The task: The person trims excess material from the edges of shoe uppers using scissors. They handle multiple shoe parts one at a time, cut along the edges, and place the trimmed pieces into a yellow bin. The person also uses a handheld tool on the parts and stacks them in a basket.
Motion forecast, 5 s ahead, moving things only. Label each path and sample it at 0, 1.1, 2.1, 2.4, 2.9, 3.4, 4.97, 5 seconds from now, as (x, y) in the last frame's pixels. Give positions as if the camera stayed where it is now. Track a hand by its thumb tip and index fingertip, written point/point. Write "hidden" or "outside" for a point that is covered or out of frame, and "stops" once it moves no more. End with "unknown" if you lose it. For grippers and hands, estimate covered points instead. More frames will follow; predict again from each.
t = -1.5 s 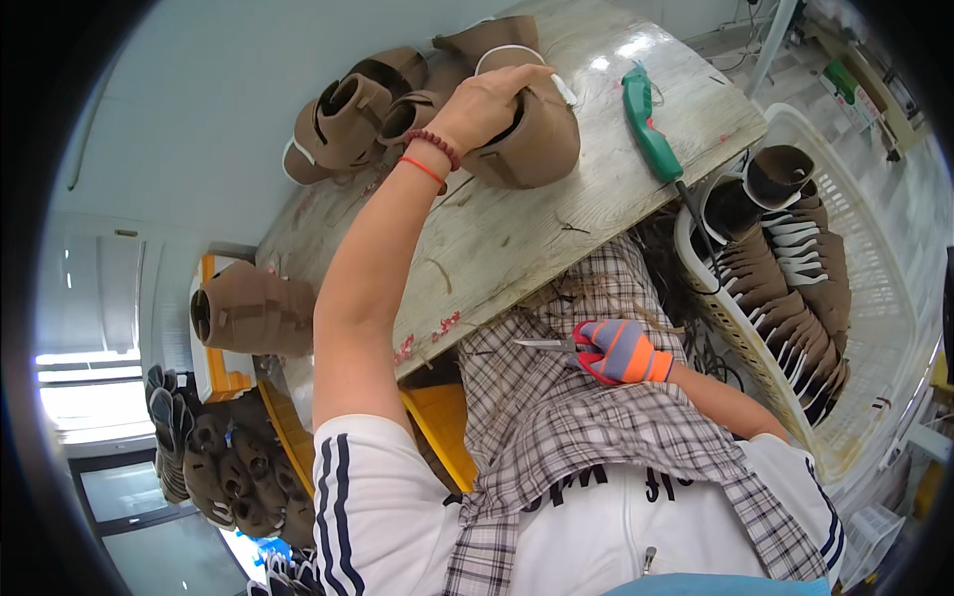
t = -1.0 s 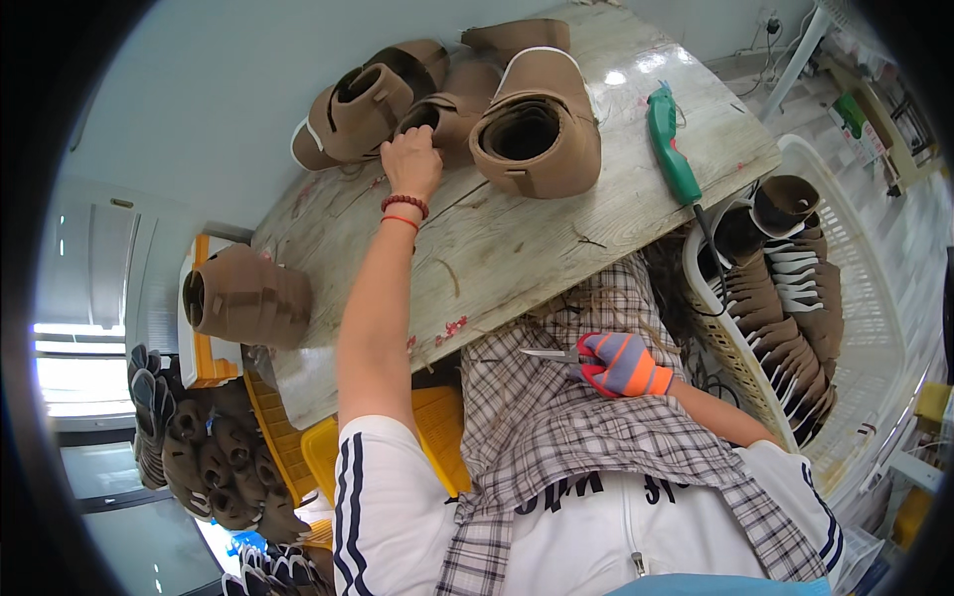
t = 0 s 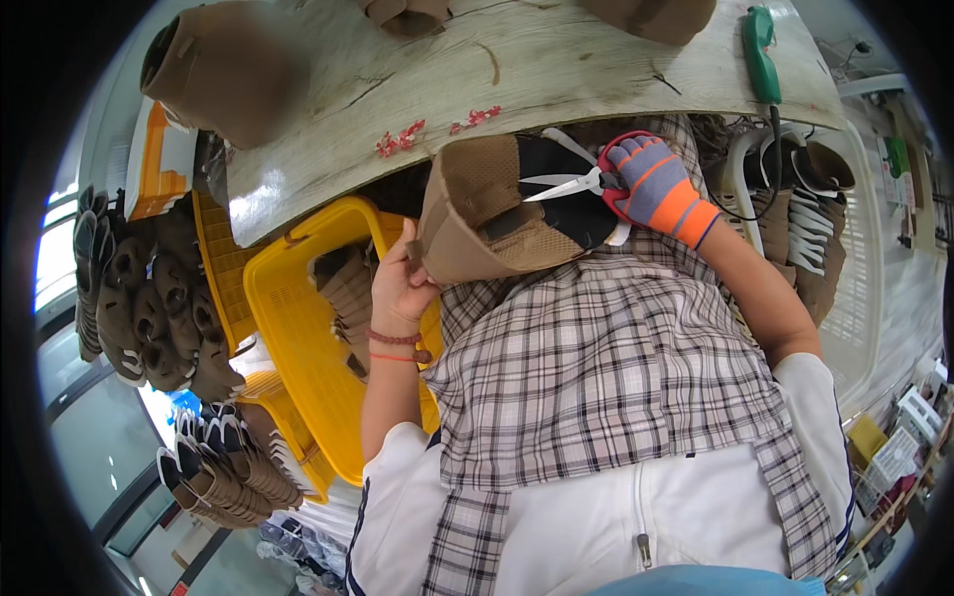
red-handled scissors: (592, 182) (553, 169) (548, 156) (563, 236) (570, 212) (509, 234) stops
brown shoe upper with white toe trim: (510, 209) (501, 203) (489, 220) (486, 225) (487, 227) (478, 228) (485, 224) (485, 224)
left hand: (407, 225)/(427, 223) (434, 193)/(432, 174) (417, 212)/(423, 198) (442, 269)/(442, 252) (450, 276)/(443, 260) (440, 273)/(441, 254) (450, 273)/(445, 254) (450, 273)/(445, 254)
right hand: (612, 190)/(614, 160) (577, 179)/(581, 152) (565, 173)/(571, 150) (587, 245)/(588, 215) (591, 226)/(594, 201) (540, 237)/(538, 209) (530, 268)/(552, 221) (530, 268)/(553, 223)

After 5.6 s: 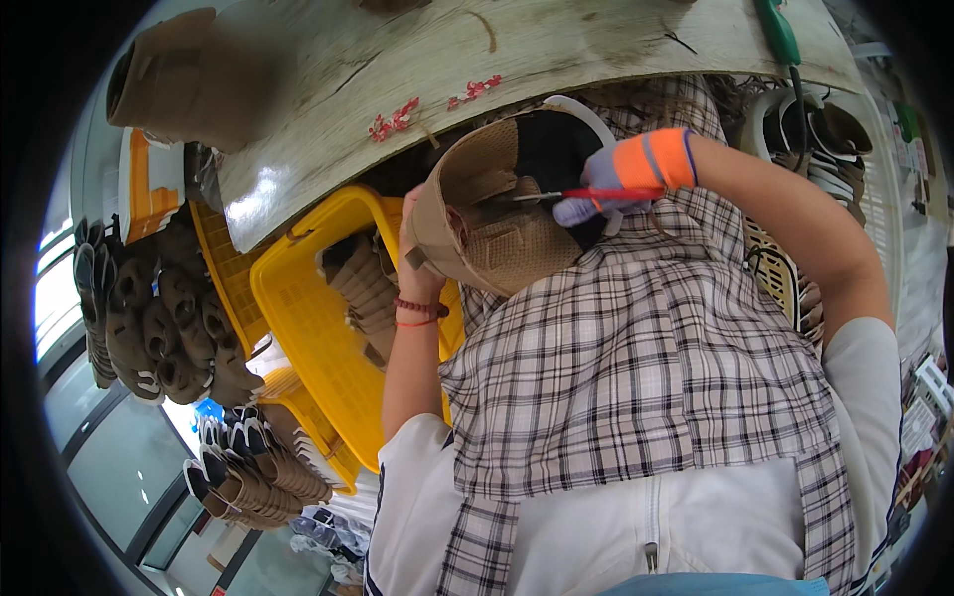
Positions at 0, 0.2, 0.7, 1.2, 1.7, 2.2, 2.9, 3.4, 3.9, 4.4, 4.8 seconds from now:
red-handled scissors: (563, 195) (536, 181) (536, 182) (523, 182) (577, 202) (574, 168) (565, 172) (609, 158) (607, 154) (615, 147) (626, 146)
brown shoe upper with white toe trim: (507, 198) (502, 202) (500, 205) (497, 201) (504, 200) (498, 187) (501, 193) outside outside outside outside
left hand: (429, 209)/(439, 187) (415, 197)/(425, 179) (421, 190)/(425, 171) (437, 192)/(433, 172) (447, 182)/(446, 164) (452, 170)/(438, 140) (452, 178)/(455, 157) outside unknown
right hand: (585, 219)/(613, 205) (532, 197)/(601, 206) (550, 199)/(604, 211) (514, 204)/(588, 205) (575, 211)/(629, 235) (583, 157)/(613, 210) (580, 188)/(596, 198) (619, 191)/(611, 204) (618, 170)/(606, 202) (633, 162)/(615, 195) (627, 163)/(619, 190)

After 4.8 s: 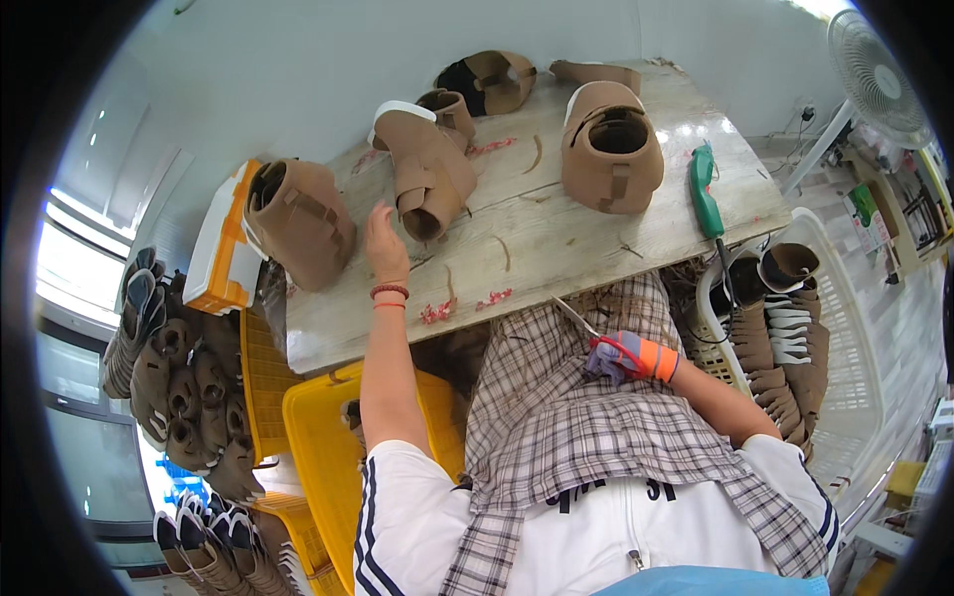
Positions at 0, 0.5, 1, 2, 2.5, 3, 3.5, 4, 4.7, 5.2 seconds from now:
red-handled scissors: (596, 337) (591, 335) (612, 296) (564, 336) (524, 338) (528, 335) (534, 389) (521, 390) (564, 386) (547, 378)
brown shoe upper with white toe trim: (426, 167) (426, 160) (473, 340) (500, 367) (506, 367) (516, 371) (502, 385) (498, 384) (510, 377) (507, 378)
left hand: (393, 231)/(391, 203) (438, 202)/(440, 166) (443, 389)/(450, 378) (459, 364)/(470, 349) (494, 374)/(476, 345) (466, 368)/(466, 354) (467, 427)/(471, 417) (466, 425)/(469, 415) (469, 421)/(470, 410) (474, 424)/(475, 412)
right hand: (596, 349)/(593, 370) (592, 344)/(589, 367) (611, 320)/(617, 291) (583, 347)/(583, 322) (549, 333)/(543, 317) (554, 337)/(549, 317) (560, 387)/(553, 370) (552, 384)/(549, 374) (586, 385)/(579, 366) (573, 375)/(562, 357)

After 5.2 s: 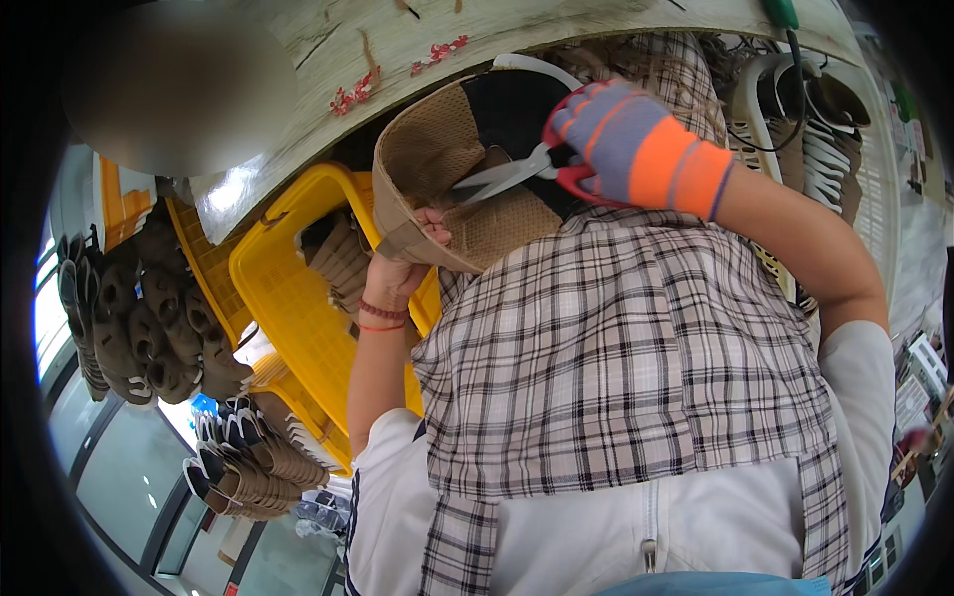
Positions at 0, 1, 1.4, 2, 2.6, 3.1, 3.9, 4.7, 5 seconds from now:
red-handled scissors: (538, 162) (511, 176) (505, 183) (502, 181) (536, 173) (508, 180) (505, 178) (570, 163) (569, 160)
brown shoe upper with white toe trim: (474, 167) (459, 172) (456, 167) (454, 169) (466, 170) (465, 171) (471, 167) (490, 170) (489, 168)
left hand: (436, 234)/(436, 216) (431, 234)/(429, 220) (431, 221)/(427, 214) (429, 216)/(425, 213) (432, 227)/(428, 223) (441, 231)/(451, 204) stops
right hand: (578, 159)/(562, 131) (558, 184)/(556, 149) (564, 182)/(552, 163) (561, 193)/(552, 168) (558, 212)/(580, 156) (544, 224)/(564, 162) (548, 197)/(561, 165) (602, 177)/(604, 143) (602, 177)/(607, 146)

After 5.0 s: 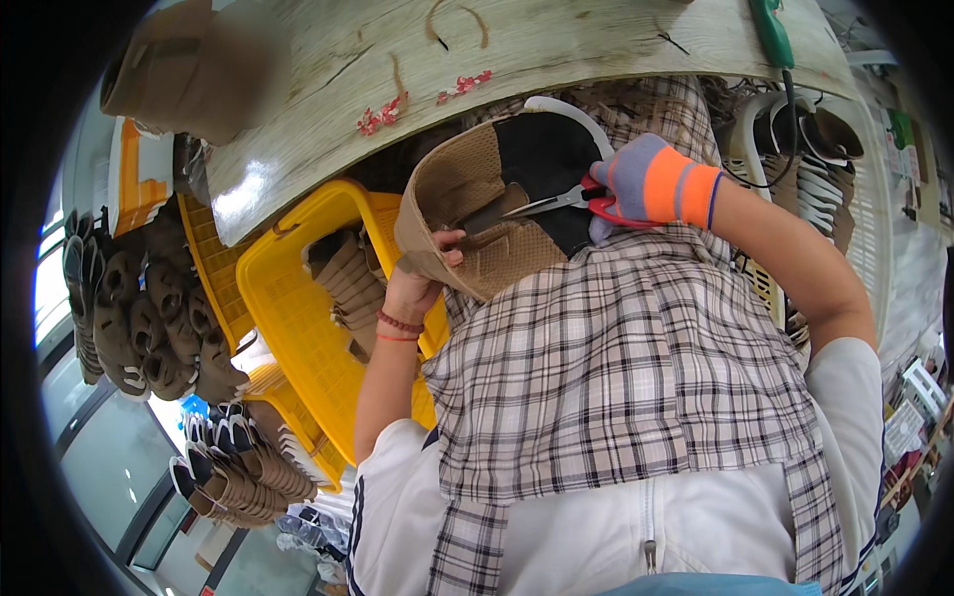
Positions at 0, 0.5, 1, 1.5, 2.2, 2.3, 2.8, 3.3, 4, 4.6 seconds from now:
red-handled scissors: (575, 195) (553, 196) (524, 182) (527, 208) (640, 139) (635, 141) (645, 139) (655, 134) (570, 159) (573, 164)
brown shoe upper with white toe trim: (499, 198) (494, 199) (488, 204) (487, 200) hidden outside outside stops
brown shoe upper with white toe trim: hidden hidden hidden hidden hidden hidden outside (327, 21) (497, 193) (489, 193)
left hand: (455, 255)/(454, 235) (398, 211)/(416, 196) (395, 204)/(414, 191) (403, 204)/(417, 187) unknown
right hand: (606, 211)/(612, 183) (565, 219)/(609, 213) (514, 204)/(585, 216) (537, 240)/(577, 206) (645, 159)/(632, 180) (641, 157)/(631, 187) (653, 156)/(634, 187) (667, 163)/(644, 175) (598, 169)/(594, 136) (600, 175)/(599, 145)

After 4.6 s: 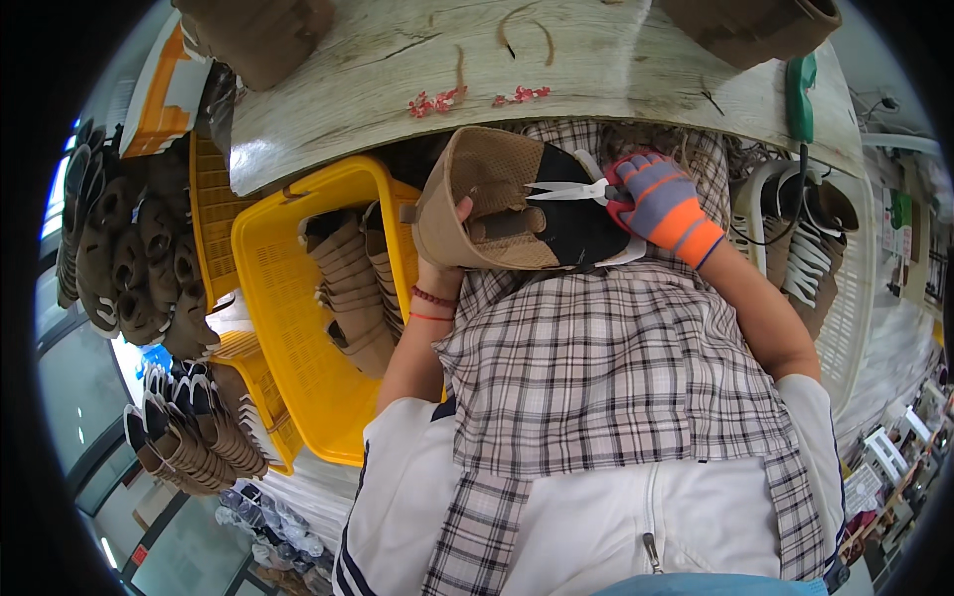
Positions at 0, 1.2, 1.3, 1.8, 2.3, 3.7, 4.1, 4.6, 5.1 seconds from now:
red-handled scissors: (598, 191) (561, 174) (560, 176) (594, 178) (588, 229) (548, 222) (542, 228) (561, 200) (544, 193)
left hand: (465, 200)/(462, 180) (449, 188)/(450, 168) (450, 190)/(450, 170) (446, 194)/(451, 163) (461, 256)/(460, 240) (469, 254)/(468, 236) (470, 255)/(467, 237) (439, 201)/(449, 186) (425, 185)/(440, 173)
right hand: (620, 206)/(625, 178) (596, 182)/(598, 161) (594, 182)/(596, 161) (614, 189)/(620, 167) (616, 244)/(619, 213) (568, 263)/(589, 208) (565, 247)/(587, 221) (575, 218)/(611, 235) (557, 210)/(597, 234)

